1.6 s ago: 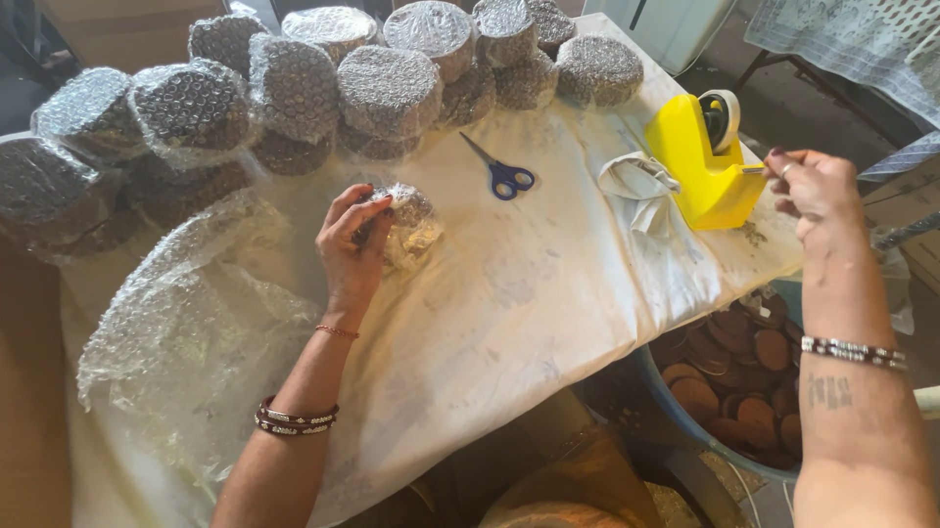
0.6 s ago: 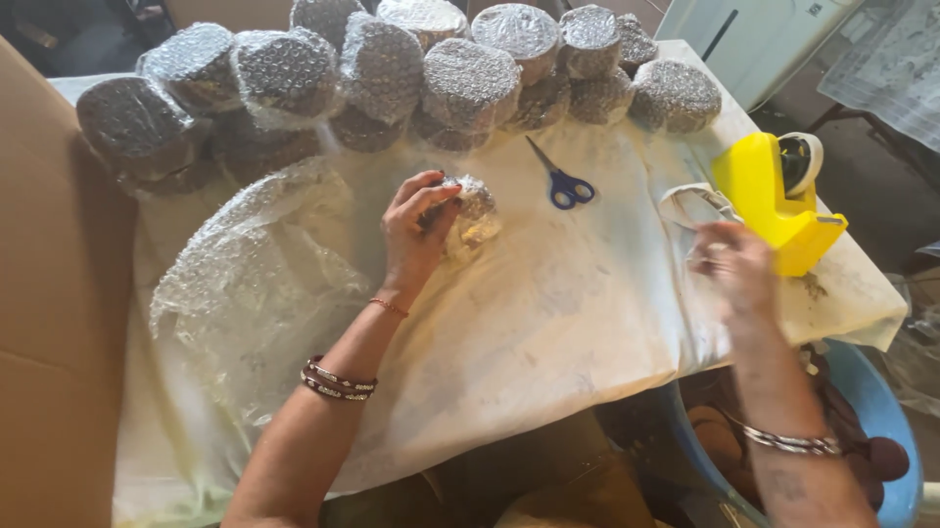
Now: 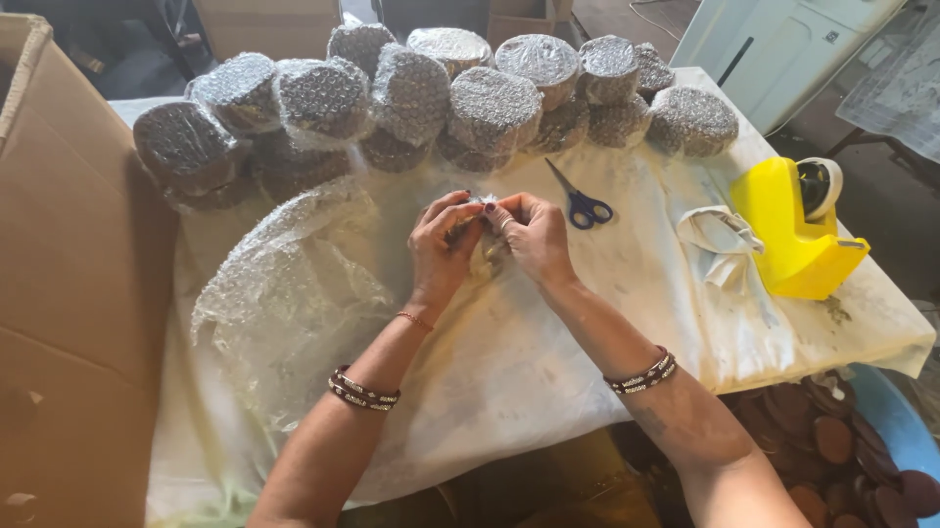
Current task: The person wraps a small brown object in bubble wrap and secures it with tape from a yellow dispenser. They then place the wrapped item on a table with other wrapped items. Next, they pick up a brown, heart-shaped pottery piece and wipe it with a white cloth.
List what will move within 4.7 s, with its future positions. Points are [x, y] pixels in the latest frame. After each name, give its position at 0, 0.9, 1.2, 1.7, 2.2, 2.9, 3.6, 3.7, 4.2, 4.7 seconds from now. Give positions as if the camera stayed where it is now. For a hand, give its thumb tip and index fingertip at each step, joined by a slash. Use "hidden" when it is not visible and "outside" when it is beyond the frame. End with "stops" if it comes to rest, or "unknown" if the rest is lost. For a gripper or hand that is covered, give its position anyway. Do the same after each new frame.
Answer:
small bubble-wrapped brown object: [486, 235] [491, 237] [490, 237] [488, 235] [484, 235] [477, 228] [471, 221] [469, 212] [452, 213] [463, 206]
left hand: [480, 224]/[477, 206] [488, 228]/[487, 196] [489, 232]/[487, 200] [486, 231]/[483, 200] [480, 233]/[481, 198] [470, 224]/[468, 193] [458, 216]/[447, 180] [456, 214]/[436, 176] [421, 202]/[424, 179] [450, 232]/[418, 166]
right hand: [491, 204]/[490, 212] [493, 205]/[502, 220] [493, 207]/[503, 224] [487, 212]/[505, 234] [487, 212]/[499, 242] [519, 183]/[524, 217] [488, 210]/[484, 197] [483, 210]/[489, 187] [466, 246]/[470, 206] [492, 207]/[480, 199]

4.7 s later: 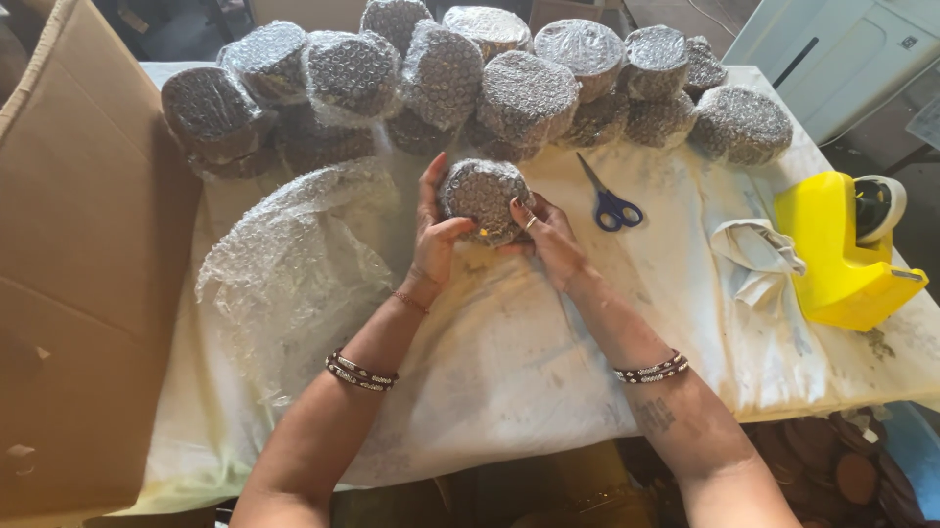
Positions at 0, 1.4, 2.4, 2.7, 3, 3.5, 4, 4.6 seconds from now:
small bubble-wrapped brown object: [483, 199] [742, 82] [718, 78] stops
blue-handled scissors: [608, 202] [608, 202] [608, 202] [592, 192] [587, 239] [563, 240] [573, 240] [687, 249]
loose bubble wrap sheet: [297, 270] [297, 270] [297, 270] [297, 270] [297, 270] [297, 270] [297, 270] [256, 276]
left hand: [468, 225]/[441, 154] [533, 280]/[538, 257] [535, 274]/[537, 247] [531, 277]/[532, 252] [511, 260]/[514, 215] [508, 245]/[500, 248] [507, 236]/[506, 219] [390, 189]/[342, 165]
right hand: [514, 202]/[502, 192] [761, 80]/[787, 93] [678, 116]/[681, 123] [571, 198]/[569, 182] [515, 250]/[506, 235] [489, 298]/[484, 296] [502, 271]/[502, 258] [647, 212]/[637, 213]

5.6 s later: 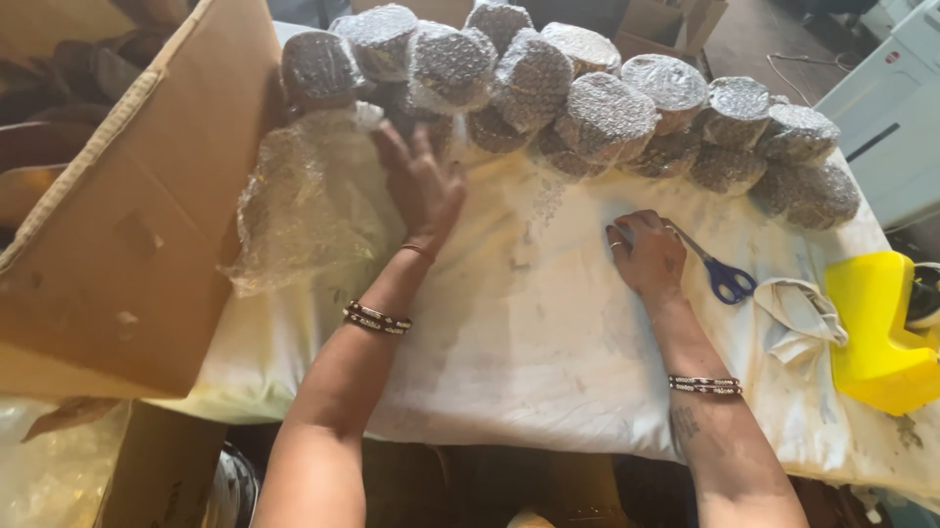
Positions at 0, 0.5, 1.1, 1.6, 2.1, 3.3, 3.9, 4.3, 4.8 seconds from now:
loose bubble wrap sheet: [311, 202] [340, 226] stops
brown heart-shaped pottery: hidden outside [52, 173] outside [131, 104] [568, 223] [566, 223] [567, 224] [565, 212]
white cloth: [801, 315] [801, 315] [801, 315] [801, 315] [801, 315] [801, 315] [801, 315] [781, 295] [540, 248]
left hand: [455, 164]/[415, 123] [333, 218]/[297, 107] [19, 208]/[28, 135] outside [100, 145]/[133, 117] [524, 211]/[525, 191] [523, 213]/[524, 198] [540, 227]/[534, 191] [534, 222]/[535, 190]
right hand: [611, 233]/[618, 225] [615, 229]/[619, 225] [617, 232]/[618, 225] [617, 232]/[617, 227] [620, 231]/[619, 227] [634, 228]/[634, 224] [734, 244]/[745, 228] [778, 291]/[777, 275] [540, 239]/[548, 215]

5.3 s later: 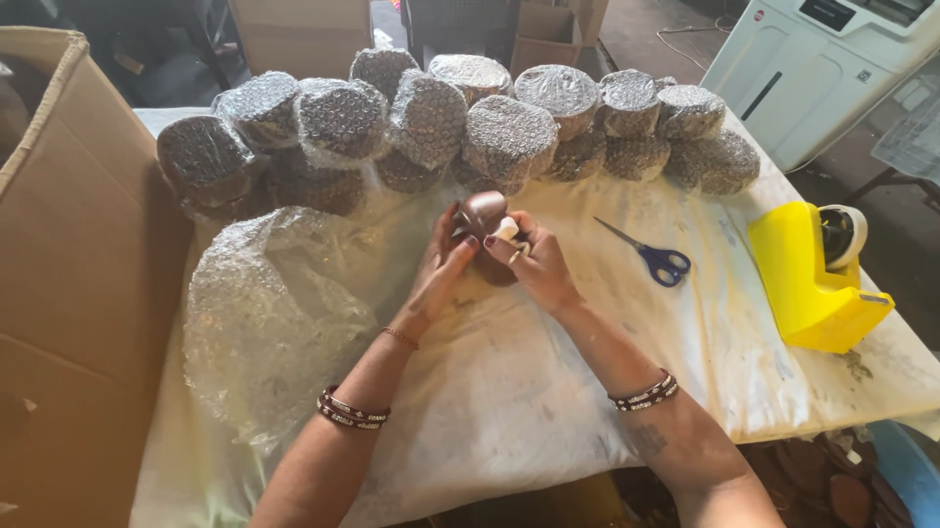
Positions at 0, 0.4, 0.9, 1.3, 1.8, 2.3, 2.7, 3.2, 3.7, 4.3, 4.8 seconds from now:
brown heart-shaped pottery: [489, 235] [475, 252] [471, 249] [471, 253] [473, 254] [473, 255] [473, 254] [477, 257] stops
white cloth: [508, 232] [481, 265] [471, 267] [489, 277] [491, 275] [483, 266] [488, 274] [488, 259] [497, 253] stops
left hand: [467, 236]/[455, 202] [467, 243]/[466, 197] [453, 233]/[469, 207] stops
right hand: [491, 246]/[492, 232] [484, 258]/[479, 235] [479, 273]/[469, 252] [486, 287]/[470, 264] [482, 282]/[471, 263] [482, 272]/[475, 256] [489, 284]/[471, 264] [485, 267]/[480, 253] [487, 255]/[490, 245] [491, 255]/[493, 238] [487, 254]/[491, 233]

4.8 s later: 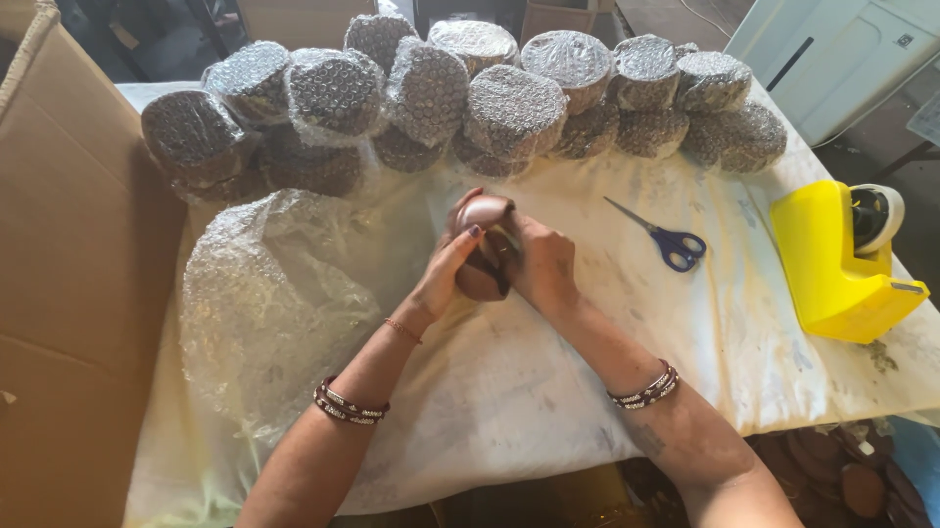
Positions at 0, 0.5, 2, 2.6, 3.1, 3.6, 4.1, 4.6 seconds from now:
brown heart-shaped pottery: [485, 245] [482, 245] [503, 229] [503, 229] [501, 238] [499, 209] [484, 222] [515, 238]
white cloth: [502, 239] [494, 253] [540, 199] [544, 209] [512, 205] [488, 222] [509, 222] [549, 205]
left hand: [472, 228]/[479, 191] [466, 225]/[480, 195] [481, 233]/[493, 230] [482, 231]/[493, 234] [493, 247]/[504, 239] [491, 263]/[504, 252] [501, 270]/[497, 233] [522, 286]/[518, 244]
right hand: [491, 240]/[495, 218] [496, 244]/[486, 232] [543, 197]/[532, 186] [547, 201]/[533, 192] [512, 205]/[517, 188] [491, 239]/[488, 215] [515, 215]/[515, 195] [549, 190]/[533, 190]

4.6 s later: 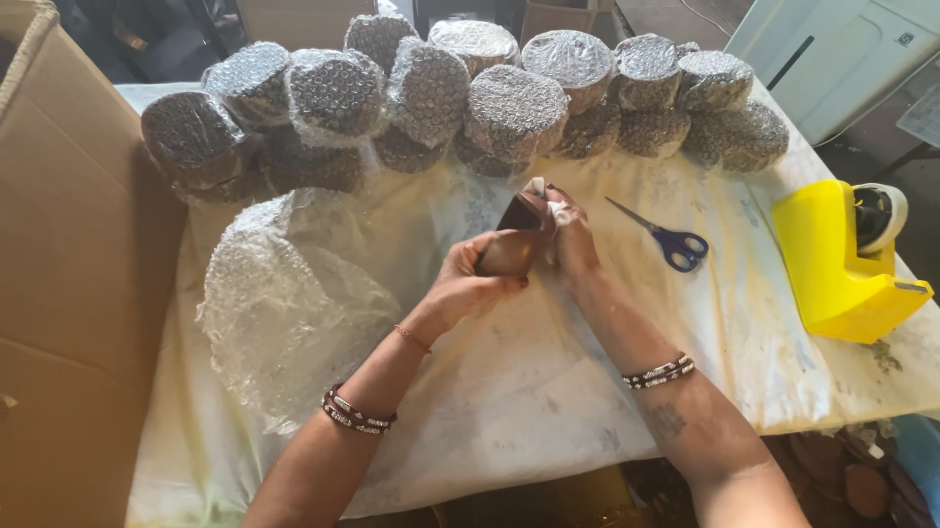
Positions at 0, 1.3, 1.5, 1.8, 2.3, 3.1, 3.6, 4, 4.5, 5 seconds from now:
brown heart-shaped pottery: [514, 235] [499, 237] [490, 243] [507, 245] [493, 252] [516, 241] [517, 238] [501, 253] [526, 240] [512, 245]
white cloth: [548, 202] [525, 197] [475, 243] [518, 200] [476, 237] [549, 218] [542, 190] [509, 226] [557, 186] [523, 202]
left hand: [521, 282]/[517, 241] [508, 286]/[502, 266] [509, 280]/[509, 260] [509, 287]/[504, 268] [510, 283]/[512, 256] [525, 278]/[505, 219] [526, 280]/[519, 249] [526, 282]/[517, 254] [530, 285]/[513, 228] [521, 286]/[516, 266]
right hand: [547, 187]/[532, 187] [530, 193]/[514, 185] [478, 248]/[476, 224] [526, 205]/[512, 195] [469, 257]/[469, 242] [547, 201]/[557, 216] [546, 188]/[527, 188] [521, 209]/[515, 202] [565, 181]/[549, 194] [524, 206]/[519, 199]

